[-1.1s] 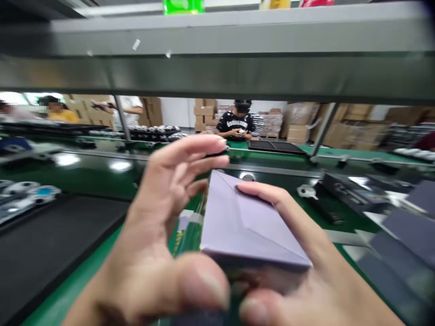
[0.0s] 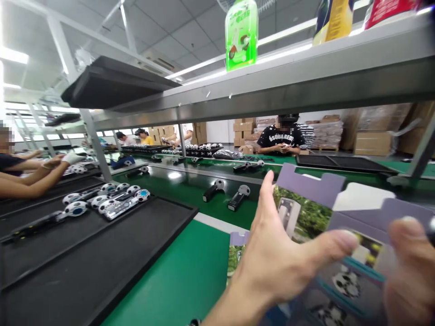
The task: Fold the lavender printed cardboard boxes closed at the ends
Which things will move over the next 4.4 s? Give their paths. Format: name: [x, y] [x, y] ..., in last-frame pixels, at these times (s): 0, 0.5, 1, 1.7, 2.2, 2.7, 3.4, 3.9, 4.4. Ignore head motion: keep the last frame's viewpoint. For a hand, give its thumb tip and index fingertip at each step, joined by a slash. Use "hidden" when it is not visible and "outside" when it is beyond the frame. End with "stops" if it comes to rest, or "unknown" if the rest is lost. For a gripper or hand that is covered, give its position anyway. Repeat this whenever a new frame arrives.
lavender printed cardboard box: [343, 254] [384, 252] hidden [373, 215] outside stops
lavender printed cardboard box: [237, 254] [237, 254] [254, 274] [271, 295] [284, 279] [368, 247] [313, 286] [299, 283] [374, 221]
lavender printed cardboard box: hidden hidden hidden hidden hidden [247, 258] hidden hidden [268, 292]
left hand: [360, 244]/[267, 175] outside/[380, 228] [367, 293]/[316, 207] [280, 263]/[271, 235] [287, 233]/[264, 200] outside/[392, 220] [366, 295]/[312, 193] [338, 248]/[303, 187] [272, 269]/[260, 251]

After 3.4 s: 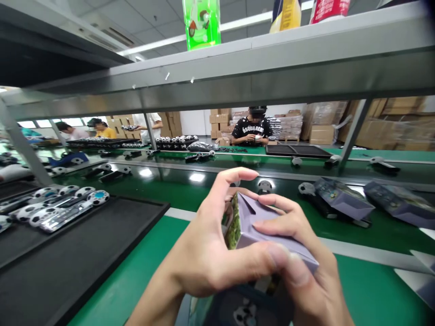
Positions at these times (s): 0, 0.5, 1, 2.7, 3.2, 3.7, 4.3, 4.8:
lavender printed cardboard box: [262, 258] [255, 258] [313, 196] [313, 196] [313, 196] hidden hidden hidden
lavender printed cardboard box: hidden hidden [235, 271] [296, 244] [264, 243] [304, 195] [391, 207] hidden
lavender printed cardboard box: hidden hidden hidden hidden hidden [231, 289] [231, 275] [294, 236]
left hand: [287, 257]/[257, 177] [270, 222]/[252, 172] [238, 250]/[229, 237] [365, 325]/[287, 218] [305, 270]/[266, 183] [275, 236]/[260, 194] [247, 238]/[240, 226] [276, 208]/[234, 162]
right hand: [278, 265]/[254, 235] [258, 245]/[260, 200] unknown

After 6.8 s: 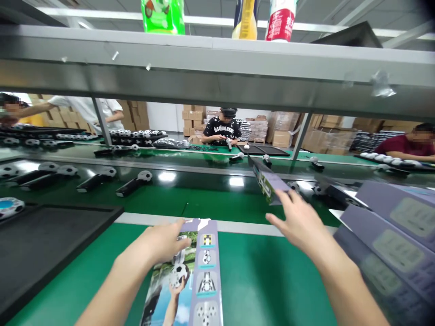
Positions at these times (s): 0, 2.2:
lavender printed cardboard box: [268, 181] [282, 218]
lavender printed cardboard box: [187, 274] [203, 234]
left hand: [191, 240]/[187, 224] [196, 298]/[202, 200]
right hand: [269, 213]/[275, 192] [209, 269]/[221, 209]

